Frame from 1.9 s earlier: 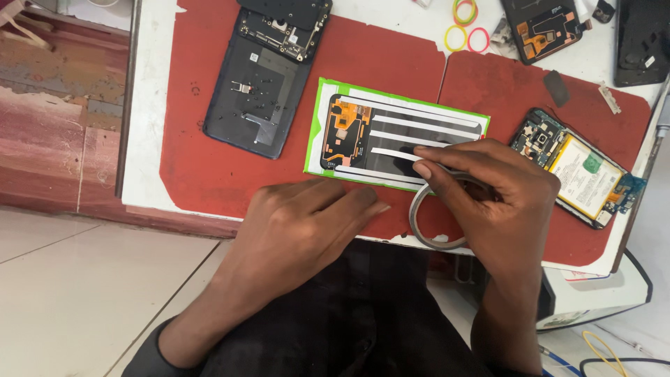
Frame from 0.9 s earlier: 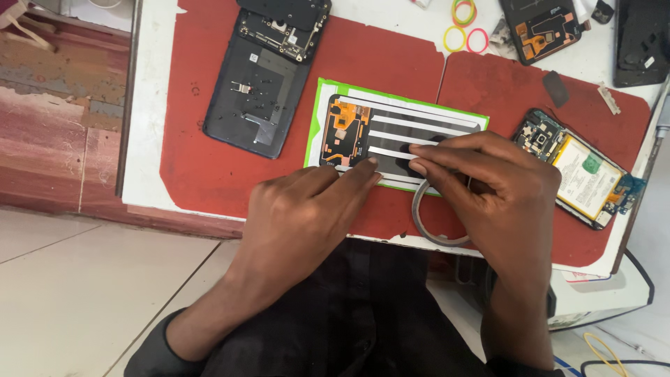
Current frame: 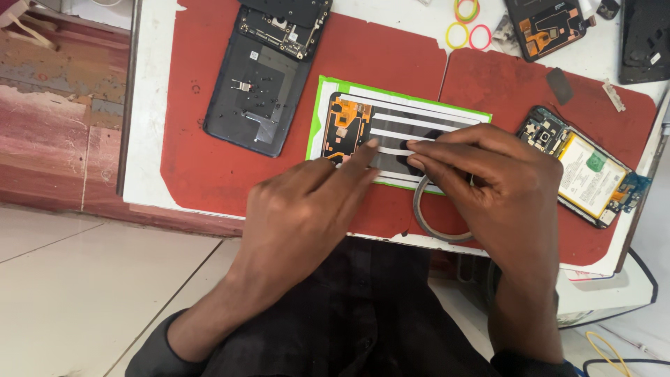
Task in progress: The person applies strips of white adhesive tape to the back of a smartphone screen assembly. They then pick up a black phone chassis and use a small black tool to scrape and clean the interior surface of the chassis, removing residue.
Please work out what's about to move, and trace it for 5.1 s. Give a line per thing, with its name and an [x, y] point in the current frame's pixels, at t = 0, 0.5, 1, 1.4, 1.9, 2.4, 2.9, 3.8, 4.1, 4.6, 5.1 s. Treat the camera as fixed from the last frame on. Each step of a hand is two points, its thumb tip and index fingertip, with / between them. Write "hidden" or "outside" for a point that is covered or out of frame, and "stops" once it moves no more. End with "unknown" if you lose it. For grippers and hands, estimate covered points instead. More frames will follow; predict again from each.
roll of white adhesive tape: [449, 203] [481, 202] [513, 202] [510, 203] [510, 204] [510, 203] [509, 205] [513, 208] [511, 212] [521, 215] [524, 217]
left hand: [368, 182]/[368, 147] [364, 187]/[369, 141] [334, 195]/[367, 140] [330, 195]/[363, 140] [325, 196]/[360, 140] [324, 195]/[359, 141] [391, 192]/[372, 144] [405, 194]/[385, 153] [461, 190]/[438, 195] [492, 168]/[444, 208] [497, 169]/[452, 210]
right hand: [418, 161]/[421, 140] [459, 176]/[470, 143] [471, 185]/[474, 160] [467, 193]/[475, 160] [467, 194]/[478, 159] [468, 192]/[476, 158] [467, 194]/[476, 157] [472, 198]/[480, 156] [487, 175]/[496, 156] [498, 174]/[509, 157] [501, 173]/[514, 158]

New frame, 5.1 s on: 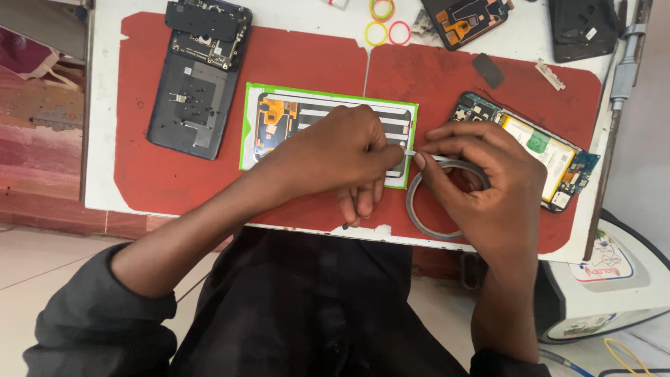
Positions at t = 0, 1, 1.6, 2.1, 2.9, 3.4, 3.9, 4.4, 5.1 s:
roll of white adhesive tape: [447, 199] [446, 202] [455, 204] [398, 235] [333, 208] [343, 188] [344, 188] [348, 189] [350, 191]
left hand: [405, 153]/[371, 196] [402, 152]/[373, 195] [397, 151]/[369, 195] [360, 220]/[356, 230] [286, 183]/[294, 186] [248, 160]/[253, 154] [264, 186]/[269, 172] [269, 181]/[266, 160] [274, 176]/[272, 149]
right hand: [422, 159]/[429, 143] [419, 159]/[430, 148] [447, 158]/[454, 146] [387, 238]/[385, 215] [336, 192]/[337, 165] [323, 157]/[326, 135] [323, 155]/[326, 135] [328, 158]/[328, 137] [328, 160]/[328, 139]

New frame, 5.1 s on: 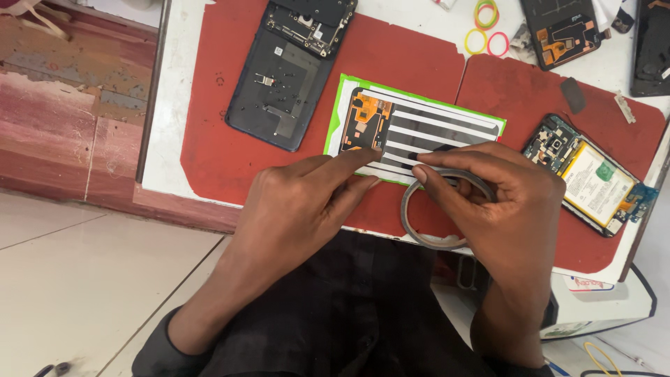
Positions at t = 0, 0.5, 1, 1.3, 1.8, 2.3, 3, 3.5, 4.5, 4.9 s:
roll of white adhesive tape: [446, 208] [447, 209] [447, 210] [447, 209] [448, 208] [449, 206] [451, 206] [492, 217] stops
left hand: [371, 184]/[367, 154] [373, 182]/[369, 149] [373, 184]/[368, 154] [369, 184]/[363, 157] [367, 193]/[384, 159] [373, 196]/[376, 174] [379, 195]/[381, 154] [371, 197]/[378, 148] [351, 201]/[379, 149] [361, 198]/[380, 149]
right hand: [421, 172]/[428, 151] [421, 174]/[430, 151] [419, 176]/[428, 151] [417, 173]/[428, 150] [418, 172]/[428, 148] [419, 170]/[428, 146] [420, 175]/[432, 145] [461, 200]/[465, 172] [456, 202]/[462, 171] [455, 202]/[457, 171]

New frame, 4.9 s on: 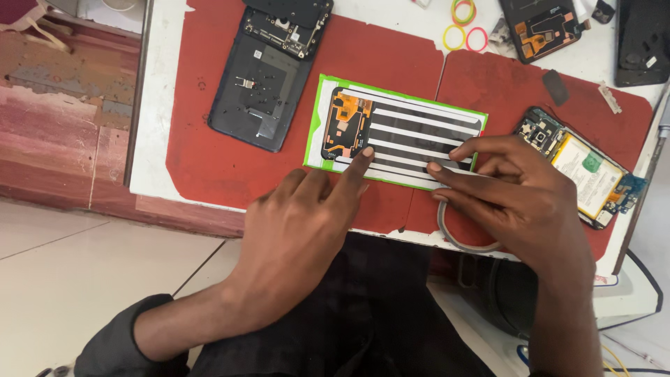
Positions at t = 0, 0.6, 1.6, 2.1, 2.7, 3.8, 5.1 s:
roll of white adhesive tape: [475, 215] [497, 216] [504, 220] [511, 222] [514, 224] [510, 222] [517, 234]
left hand: [343, 197]/[358, 147] [371, 200]/[377, 153] [366, 193]/[378, 154] [409, 202]/[385, 201] [463, 186]/[426, 216] [464, 182]/[431, 206] [470, 179]/[439, 202]
right hand: [437, 197]/[436, 166] [464, 197]/[466, 170] [477, 198]/[477, 169] [481, 188]/[491, 162] [482, 188]/[492, 174] [482, 186]/[490, 176] [504, 202]/[512, 190]

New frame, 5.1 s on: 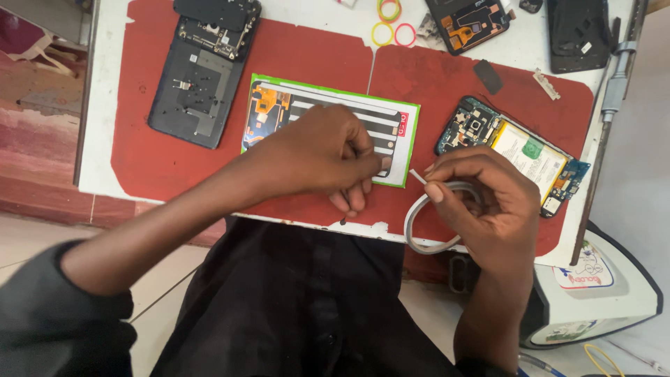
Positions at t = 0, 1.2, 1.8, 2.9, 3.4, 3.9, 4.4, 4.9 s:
roll of white adhesive tape: [443, 217] [368, 234] [352, 226] [358, 255] [369, 264] [359, 251] [369, 266] [342, 259]
left hand: [388, 163]/[365, 189] [328, 220]/[345, 205] [315, 209]/[336, 170] [340, 251]/[344, 231] [343, 276]/[357, 252] [346, 255]/[341, 232] [361, 282]/[357, 255] [334, 265]/[343, 244]
right hand: [430, 186]/[436, 174] [362, 266]/[455, 151] [380, 247]/[380, 249] [405, 269]/[393, 279] [380, 269]/[412, 276] [400, 247]/[390, 266] [422, 278]/[411, 279] [414, 256]/[375, 256]

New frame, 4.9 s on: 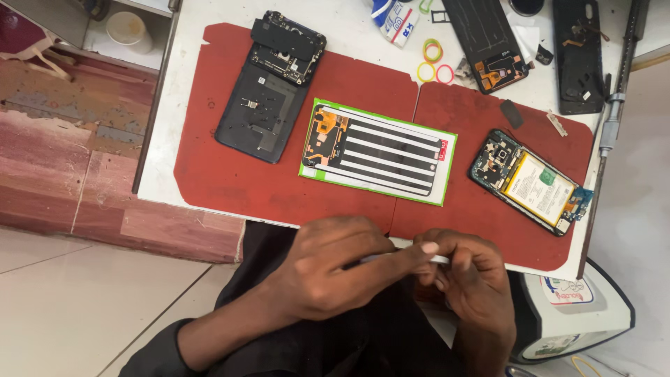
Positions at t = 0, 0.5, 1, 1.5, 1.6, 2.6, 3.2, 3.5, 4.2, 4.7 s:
roll of white adhesive tape: [408, 259] [397, 263] [575, 162] [553, 58] stops
black phone chassis with battery: [528, 182] [528, 182] [528, 182] [528, 182] [528, 182] [537, 181] [451, 189] [433, 210] [365, 227] [352, 206]
left hand: [409, 263]/[432, 241] [394, 249]/[422, 232] [343, 198]/[336, 182] [195, 104]/[201, 108] [189, 104]/[201, 110] [236, 116]/[238, 115] [391, 183]/[411, 130] [374, 186]/[413, 146] [292, 157]/[384, 165] [272, 106]/[391, 80]
right hand: [468, 257]/[424, 260] [450, 264]/[417, 261] [585, 192]/[570, 192] [551, 96]/[546, 83] [542, 118]/[549, 90] [512, 211]/[557, 161] [524, 190]/[400, 183] [419, 296]/[484, 228] [425, 229]/[384, 208] [521, 117]/[536, 94]

